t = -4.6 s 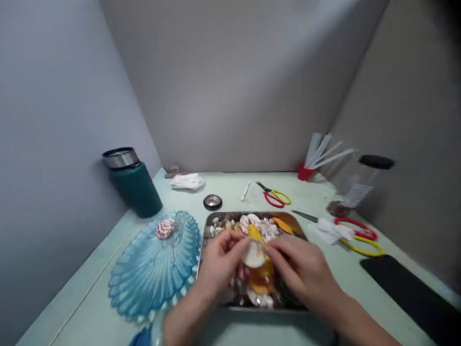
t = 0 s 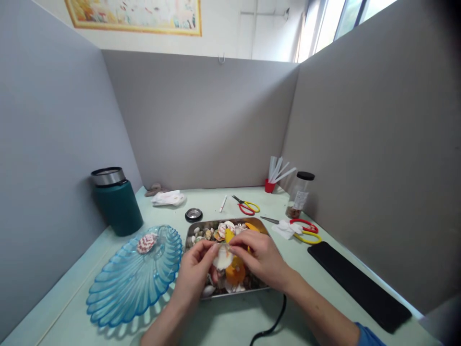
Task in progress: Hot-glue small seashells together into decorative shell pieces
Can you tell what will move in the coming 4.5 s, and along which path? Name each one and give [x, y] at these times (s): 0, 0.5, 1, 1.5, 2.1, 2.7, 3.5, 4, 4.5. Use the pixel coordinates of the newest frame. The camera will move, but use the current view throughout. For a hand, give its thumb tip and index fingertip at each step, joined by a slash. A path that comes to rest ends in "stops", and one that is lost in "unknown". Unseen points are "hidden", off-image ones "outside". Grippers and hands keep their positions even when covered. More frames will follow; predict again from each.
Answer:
white scallop shell: [223, 257] [226, 256] [227, 261] [227, 265] [231, 276] [237, 266] [232, 241] [233, 237] [236, 233]
right hand: [233, 248]/[232, 249] [239, 247]/[236, 251] [239, 251]/[235, 256] [239, 254]/[236, 261] [244, 269]/[247, 276] [247, 256]/[249, 262] [240, 229]/[240, 237] [241, 231]/[238, 235] [244, 232]/[240, 232]

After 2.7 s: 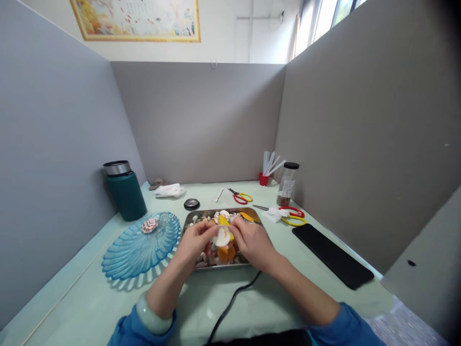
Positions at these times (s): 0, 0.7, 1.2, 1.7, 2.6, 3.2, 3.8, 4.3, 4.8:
white scallop shell: [223, 235] [220, 217] [221, 215] [223, 210] [222, 216] [224, 217] [224, 218] stops
left hand: [222, 226]/[217, 233] [220, 210]/[215, 212] [219, 208]/[217, 210] [220, 213]/[219, 204] [222, 213]/[219, 211] [223, 212]/[220, 212] [225, 208]/[222, 214] [224, 211]/[222, 218] [226, 214]/[225, 216]
right hand: [231, 228]/[233, 234] [227, 208]/[227, 215] [228, 209]/[225, 213] [230, 210]/[226, 210] [230, 209]/[228, 211] [229, 209]/[229, 213] [229, 210]/[229, 214] [228, 210]/[230, 217] [228, 210]/[231, 218]

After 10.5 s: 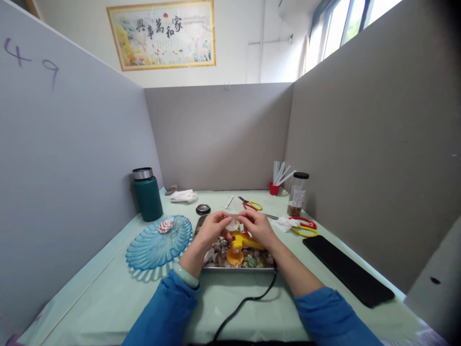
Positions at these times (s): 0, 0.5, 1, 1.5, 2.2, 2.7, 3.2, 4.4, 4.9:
right hand: [239, 217]/[237, 220] [238, 219]/[236, 222] [240, 215]/[238, 218] [240, 216]/[237, 219] [240, 216]/[238, 217] [240, 217]/[237, 217] [239, 217]/[237, 218] [245, 209]/[245, 217] [245, 211]/[247, 217]

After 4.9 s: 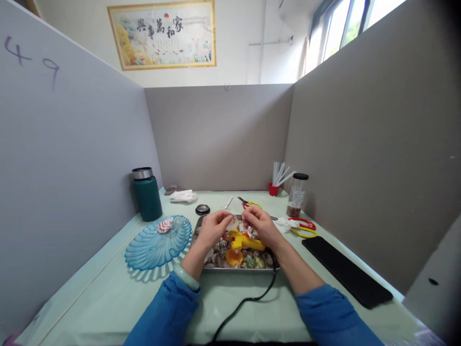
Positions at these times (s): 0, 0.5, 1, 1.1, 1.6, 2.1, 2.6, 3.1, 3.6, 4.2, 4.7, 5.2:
white scallop shell: [232, 223] [224, 218] [218, 212] [219, 212] [221, 213] [221, 214] [221, 212] [220, 212] [219, 210] [218, 208] [222, 214] [222, 215]
yellow hot glue gun: [242, 241] [242, 241] [246, 222] [251, 209] [248, 212] [244, 216] [245, 216] [245, 216] [244, 217] [246, 216] [245, 216] [243, 219]
left hand: [234, 216]/[234, 219] [223, 210]/[225, 213] [216, 208]/[215, 209] [216, 208]/[216, 210] [219, 208]/[218, 210] [219, 209]/[219, 211] [218, 209]/[219, 211] [218, 211]/[220, 211] [218, 211]/[219, 209] [216, 209]/[216, 205] [221, 208]/[219, 212] [222, 208]/[219, 213]
right hand: [245, 212]/[246, 218] [240, 234]/[240, 228] [246, 225]/[246, 227] [253, 212]/[248, 213] [239, 222]/[237, 220] [236, 227]/[236, 225] stops

